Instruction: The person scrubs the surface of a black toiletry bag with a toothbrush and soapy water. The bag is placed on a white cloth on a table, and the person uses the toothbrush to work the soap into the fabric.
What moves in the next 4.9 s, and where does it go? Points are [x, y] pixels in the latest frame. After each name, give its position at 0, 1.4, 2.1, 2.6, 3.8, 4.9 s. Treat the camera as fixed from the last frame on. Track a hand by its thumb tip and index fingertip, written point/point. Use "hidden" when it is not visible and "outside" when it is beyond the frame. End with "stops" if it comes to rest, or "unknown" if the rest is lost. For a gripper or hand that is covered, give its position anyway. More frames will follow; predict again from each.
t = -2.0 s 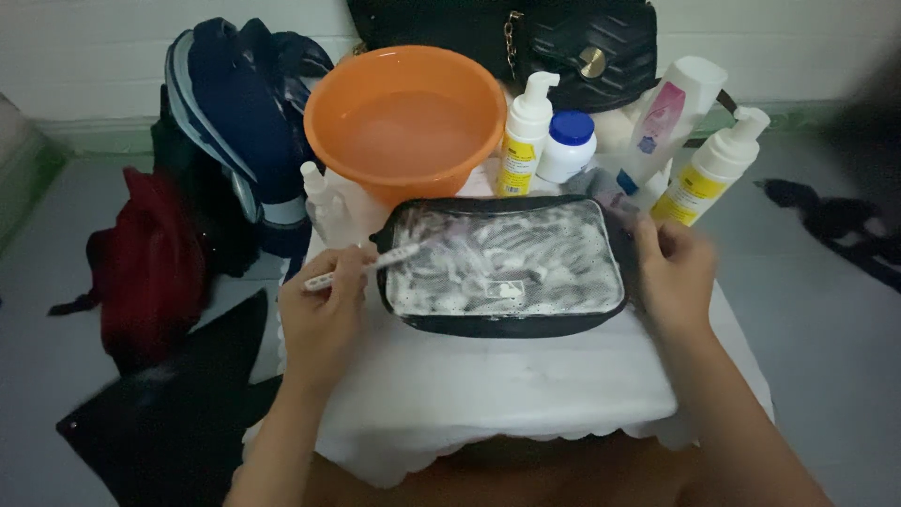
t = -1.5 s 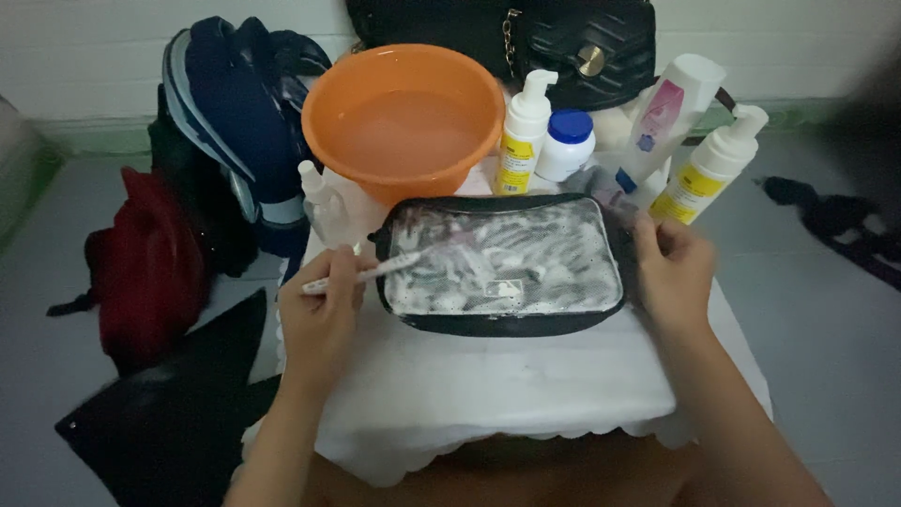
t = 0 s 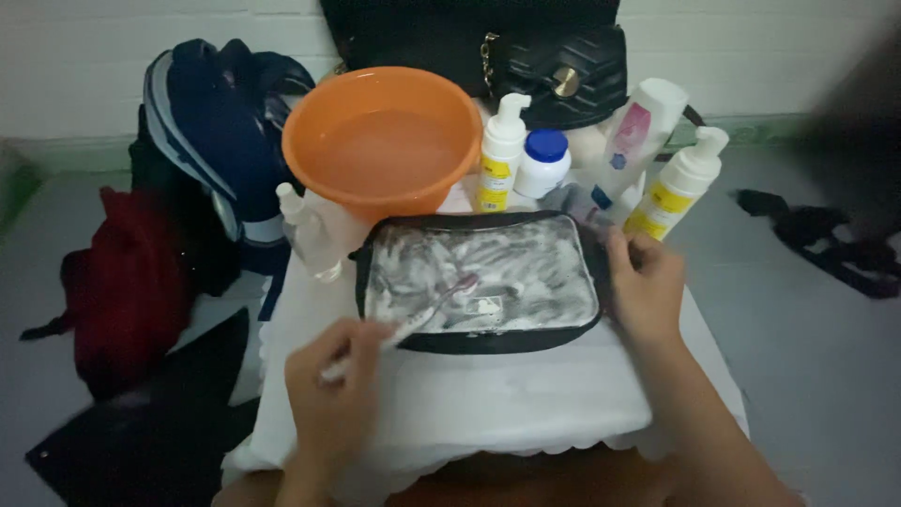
white and pink toothbrush: [405, 330] [437, 386] [534, 380] [553, 330] [339, 327] [369, 287]
left hand: [370, 323]/[383, 332] [420, 418]/[411, 424] [526, 414]/[519, 405] [562, 357]/[552, 358] [330, 335]/[326, 332] [372, 291]/[371, 293]

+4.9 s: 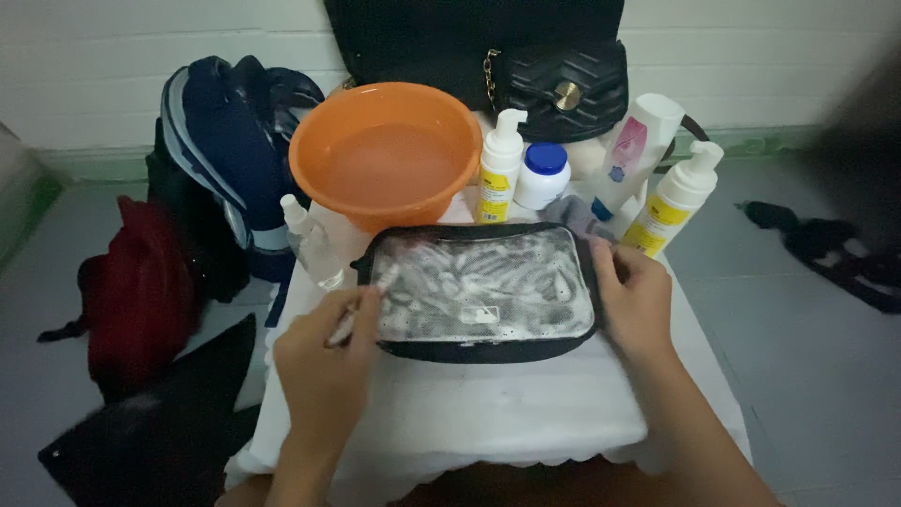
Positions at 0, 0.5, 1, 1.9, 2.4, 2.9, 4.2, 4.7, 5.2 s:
white and pink toothbrush: [370, 297] [427, 287] [446, 300] [421, 330] [382, 333] [351, 307] [364, 313] stops
left hand: [373, 301]/[372, 303] [430, 303]/[425, 299] [453, 310]/[449, 305] [426, 334]/[421, 327] [360, 342]/[362, 336] [310, 305]/[331, 306] [331, 305]/[349, 315] stops

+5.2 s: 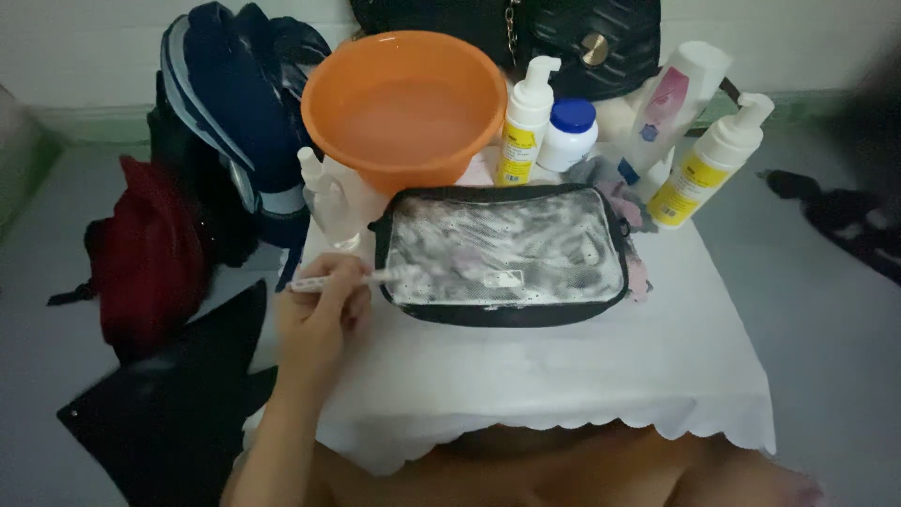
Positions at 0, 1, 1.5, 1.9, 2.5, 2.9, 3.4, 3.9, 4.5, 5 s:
white and pink toothbrush: [383, 276] [377, 285] [356, 283] [342, 263] [358, 290] [329, 283] [335, 282] [354, 260] [360, 242] [396, 261]
left hand: [348, 266]/[366, 279] [329, 266]/[348, 285] [308, 264]/[329, 289] [296, 263]/[322, 282] [295, 267]/[323, 290] [267, 268]/[300, 300] [271, 263]/[302, 292] [307, 247]/[338, 267] [327, 244]/[358, 256] [353, 244]/[375, 255]

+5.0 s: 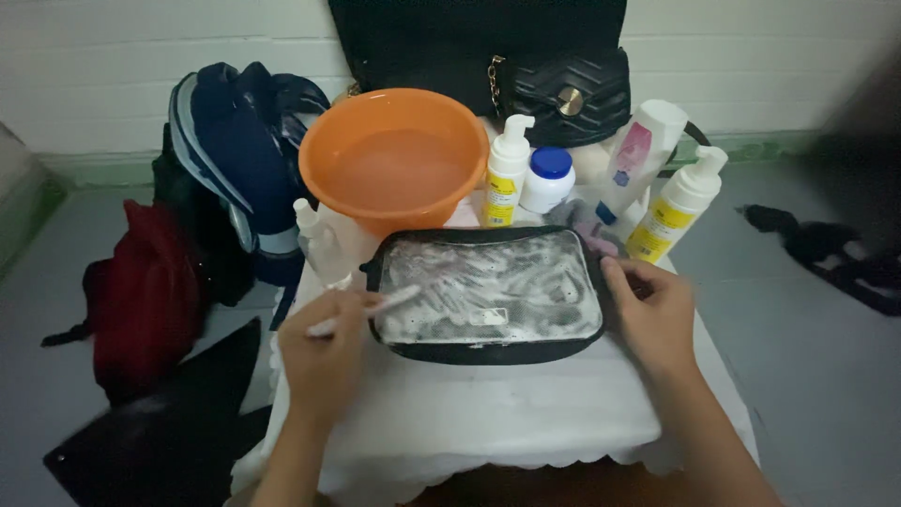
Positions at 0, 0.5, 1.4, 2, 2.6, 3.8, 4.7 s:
white and pink toothbrush: [386, 304] [409, 299] [457, 286] [487, 279] [515, 275] [525, 314] [499, 304]
left hand: [345, 289]/[366, 299] [395, 289]/[394, 305] [471, 286]/[461, 307] [497, 275]/[483, 303] [518, 267]/[511, 289] [511, 306]/[506, 319] [486, 290]/[500, 299]

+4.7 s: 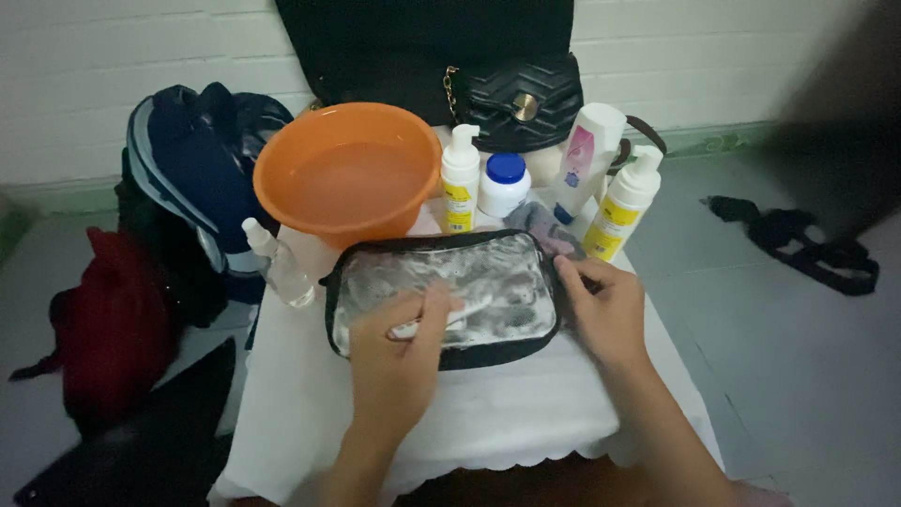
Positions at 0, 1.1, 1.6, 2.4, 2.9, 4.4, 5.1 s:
white and pink toothbrush: [458, 314] [440, 371] [389, 378] [405, 382] [429, 383] [431, 393] [479, 386]
left hand: [443, 301]/[459, 308] [417, 375]/[408, 383] [385, 386]/[372, 406] [384, 388]/[371, 407] [402, 392]/[389, 407] [423, 409]/[411, 429] [470, 410]/[462, 424]

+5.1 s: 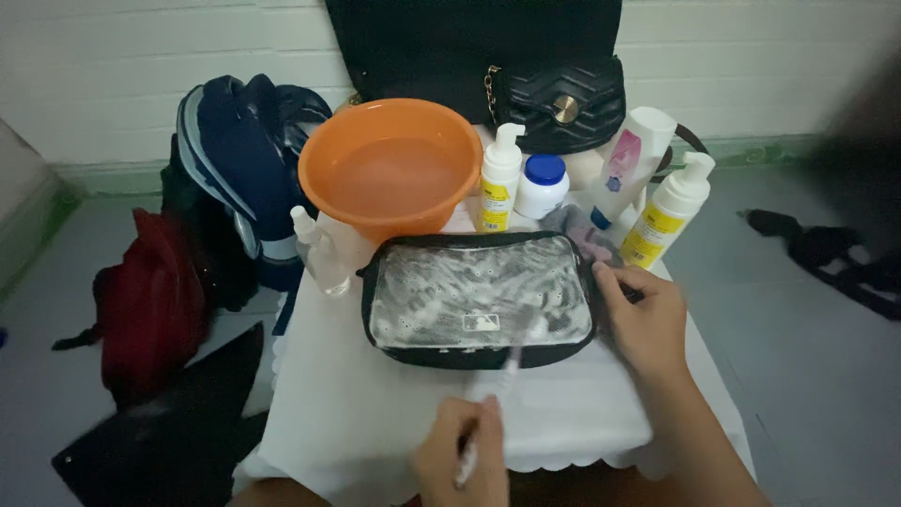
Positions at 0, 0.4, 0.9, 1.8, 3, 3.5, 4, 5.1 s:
white and pink toothbrush: [504, 383] [542, 374] [509, 360] [502, 362] [342, 323] [311, 315] [305, 310] [310, 307]
left hand: [494, 407]/[485, 420] [525, 394]/[515, 418] [503, 379]/[496, 399] [492, 373]/[483, 402] [321, 314]/[338, 319] [271, 306]/[306, 320] [255, 308]/[295, 320] [271, 307]/[303, 317]

